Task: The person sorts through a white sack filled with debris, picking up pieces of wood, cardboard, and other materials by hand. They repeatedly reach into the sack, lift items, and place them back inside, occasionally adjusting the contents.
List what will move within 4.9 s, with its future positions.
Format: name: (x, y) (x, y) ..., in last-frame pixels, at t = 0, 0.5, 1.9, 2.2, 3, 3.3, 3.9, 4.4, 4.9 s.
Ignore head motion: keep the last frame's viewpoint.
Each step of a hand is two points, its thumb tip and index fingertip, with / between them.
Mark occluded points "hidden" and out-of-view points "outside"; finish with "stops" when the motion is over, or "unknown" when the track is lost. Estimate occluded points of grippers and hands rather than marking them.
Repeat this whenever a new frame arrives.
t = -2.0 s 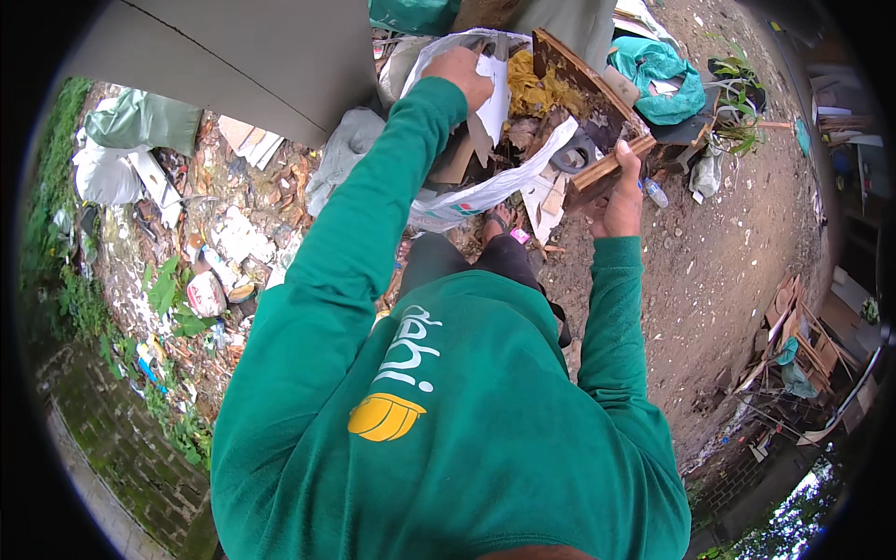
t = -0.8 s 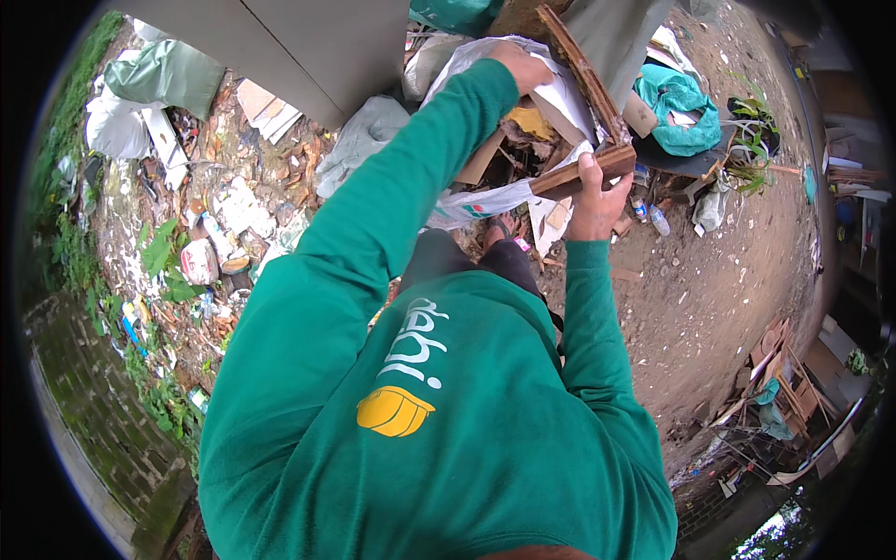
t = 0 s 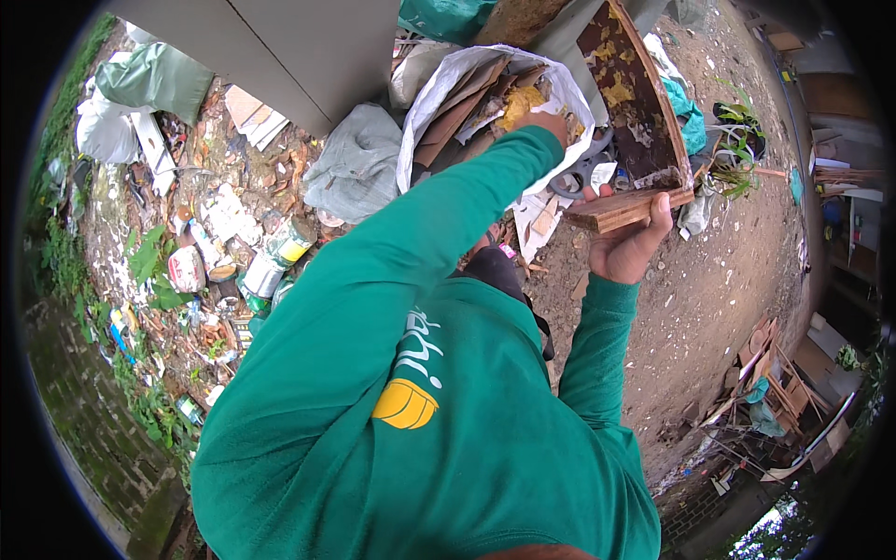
white woven debris sack: (483, 119) (483, 119) (482, 139) (482, 138) (490, 138) (472, 138) stops
L-shaped brown wooden panel: (641, 119) (677, 159) (672, 183) (613, 146) (525, 54) (518, 47) (518, 56) (349, 42) (236, 281)
white board scrap: (550, 105) (541, 104) (439, 129) (439, 129) hidden hidden hidden hidden hidden
left hand: (558, 142)/(546, 136) (552, 131)/(548, 130) (398, 158)/(410, 127) (395, 156)/(406, 125) (438, 193)/(445, 156) (446, 156)/(443, 137) (453, 131)/(446, 126) (378, 227)/(375, 233) (394, 392)/(389, 393)
right hand: (668, 200)/(638, 182) (696, 245)/(669, 222) (687, 240)/(669, 226) (618, 197)/(681, 151) (523, 85)/(555, 14) (518, 78)/(548, 7) (521, 87)/(553, 17) (413, 109)/outside (244, 285)/(215, 229)

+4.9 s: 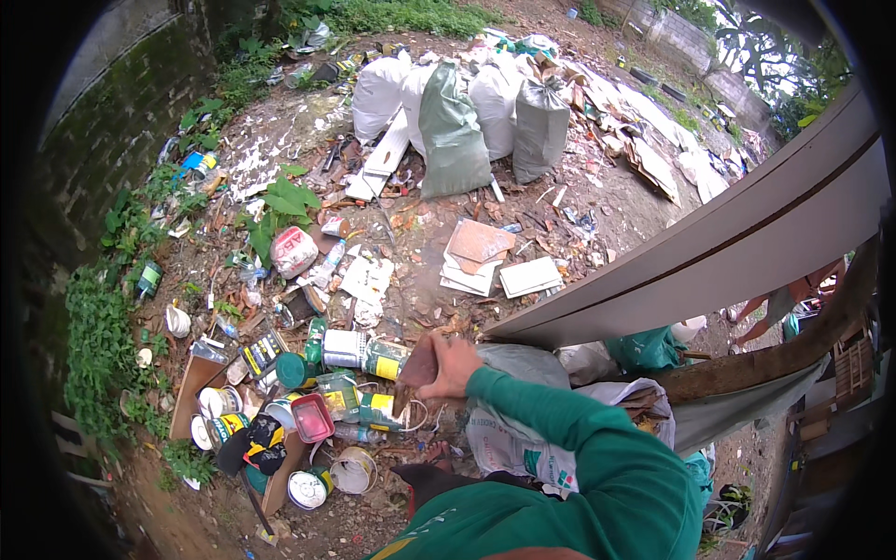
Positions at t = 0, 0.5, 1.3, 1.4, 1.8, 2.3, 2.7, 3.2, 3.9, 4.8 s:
white woven debris sack: (574, 434) (574, 434) (601, 439) (597, 444) (602, 456) (611, 455) (610, 444) stops
crumpled grey-green sack: (521, 371) (521, 371) (521, 371) (521, 371) (521, 371) (521, 371) (521, 371) (530, 384) (527, 353) (546, 376)
left hand: (352, 531)/(342, 526) (418, 427)/(418, 421) (568, 500)/(583, 491) (565, 501)/(578, 498) (578, 505)/(589, 505) (578, 507)/(588, 500) (533, 452)/(530, 419) (511, 433)/(522, 404) (496, 345)/(491, 329) (500, 409)/(506, 393)
right hand: (424, 382)/(444, 323) (394, 349)/(408, 286) (618, 491)/(616, 500) (616, 498)/(612, 504) (633, 502)/(623, 506) (634, 494)/(625, 497) (647, 495)/(632, 499) (642, 511)/(627, 515) (665, 491)/(649, 495) (651, 497)/(635, 499)

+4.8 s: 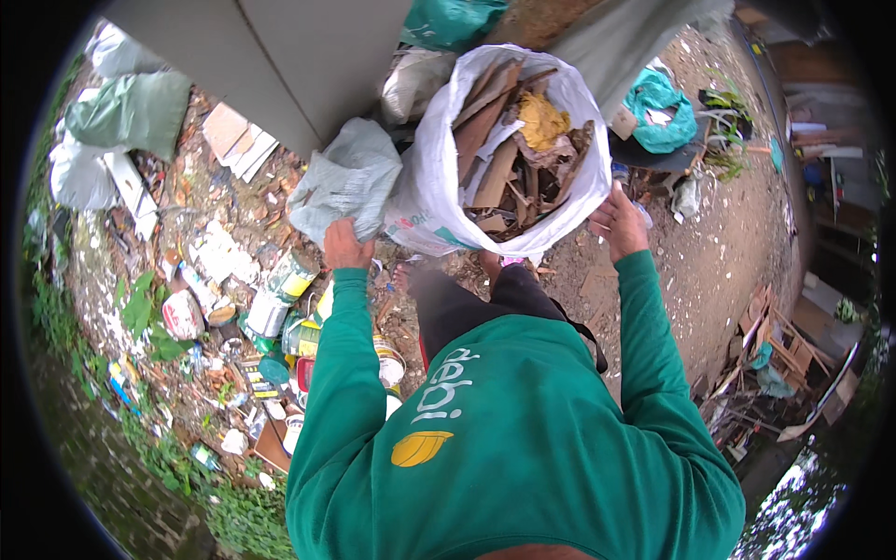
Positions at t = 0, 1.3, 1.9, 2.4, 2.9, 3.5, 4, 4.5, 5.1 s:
white woven debris sack: (507, 151) (504, 147) (498, 159) (496, 143) (452, 138) (497, 133) (515, 136) (544, 184) (544, 184)
crumpled grey-green sack: (346, 179) (361, 196) stops
left hand: (367, 233)/(350, 219) (439, 123)/(410, 118) (383, 148)/(372, 153) (391, 120)/(386, 133) (311, 178)/(313, 178) (490, 139)/(477, 115) (498, 215)/(499, 203) (440, 234)/(438, 183) (449, 257)/(461, 187)
right hand: (618, 184)/(602, 192) (574, 144)/(556, 138) (586, 187)/(579, 191) (592, 129)/(574, 122) (573, 108)/(561, 104) (601, 117)/(588, 110) (618, 126)/(608, 127) (521, 264)/(524, 246) (512, 221)/(518, 218)

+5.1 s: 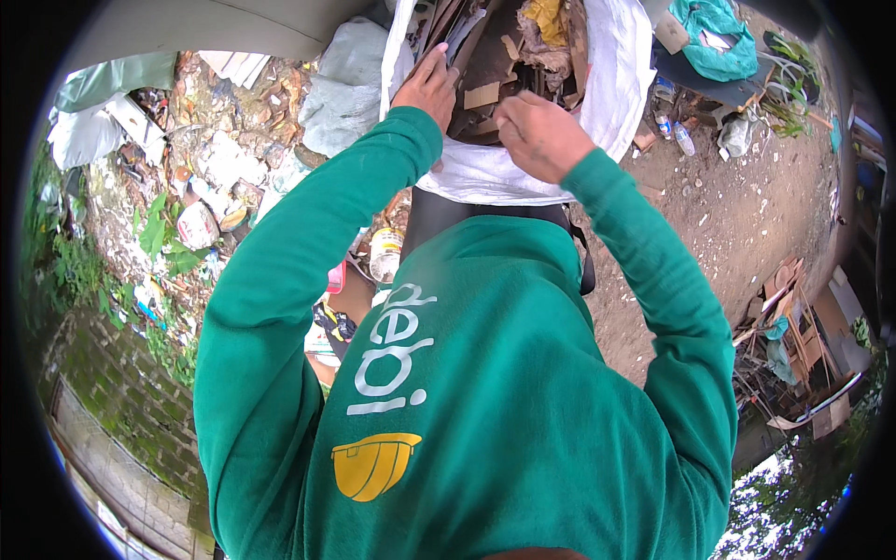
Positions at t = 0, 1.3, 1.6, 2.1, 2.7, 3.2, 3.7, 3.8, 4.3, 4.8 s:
dark flat wood strip: hidden hidden hidden hidden hidden hidden (623, 84) (633, 83) (573, 28) (582, 18)
left hand: (431, 160)/(449, 83) (437, 127)/(439, 99) (450, 127)/(449, 105) (442, 117)/(439, 101) (445, 114)/(442, 101) (458, 111)/(454, 101) (440, 125)/(440, 115) (439, 127)/(441, 117) (442, 121)/(444, 110) (423, 126)/(436, 106)
right hand: (498, 125)/(511, 121) (520, 162)/(525, 152) (506, 126)/(505, 120) (510, 121)/(509, 113) (533, 69)/(539, 62) (557, 55)/(567, 54) (667, 125)/(680, 124) (665, 133)/(674, 134) (594, 99)/(607, 96) (594, 70)/(613, 70)

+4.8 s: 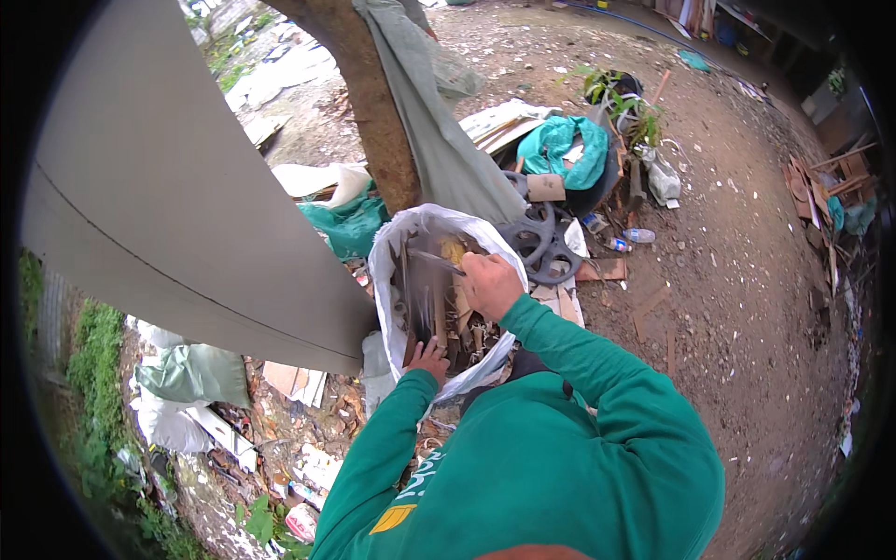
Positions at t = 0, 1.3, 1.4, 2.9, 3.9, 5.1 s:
white woven debris sack: (445, 301) (445, 301) (445, 301) (451, 287) (467, 288) (465, 280)
mottled brown cardboard piece: hidden hidden hidden (478, 259) (461, 286) (436, 302)
left hand: (443, 379)/(445, 363) (451, 388)/(441, 375) (453, 388)/(442, 374) (514, 306)/(506, 285) (477, 327)/(456, 328) (463, 340)/(457, 335)
right hand: (465, 278)/(469, 270) (619, 267)/(632, 268) (610, 255)/(622, 256) (533, 278)/(547, 303) (542, 260)/(558, 265) (537, 235)/(535, 231)

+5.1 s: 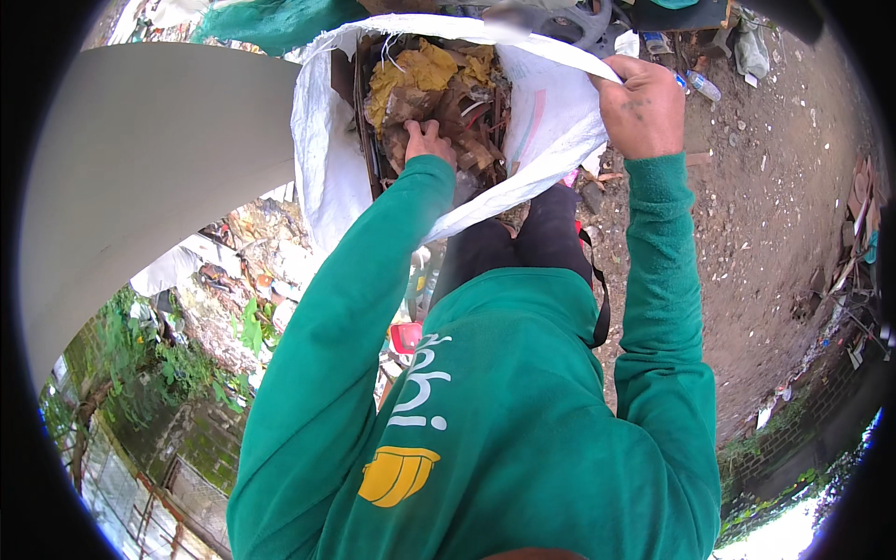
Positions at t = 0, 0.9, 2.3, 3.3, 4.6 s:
white woven debris sack: (448, 123) (392, 149) (451, 133) stops
thin brown stick: hidden (518, 188) (505, 127) (507, 140) (504, 107)
mottled brown cardboard piece: (413, 109) (434, 108) stops
left hand: (447, 162)/(440, 150) (457, 158)/(457, 154) (460, 157)/(460, 153) (453, 157)/(452, 145) (453, 151)/(450, 146)
right hand: (598, 75)/(596, 63) (528, 76)/(524, 44) (553, 119)/(558, 103) (567, 134)/(570, 124) (536, 123)/(535, 115)

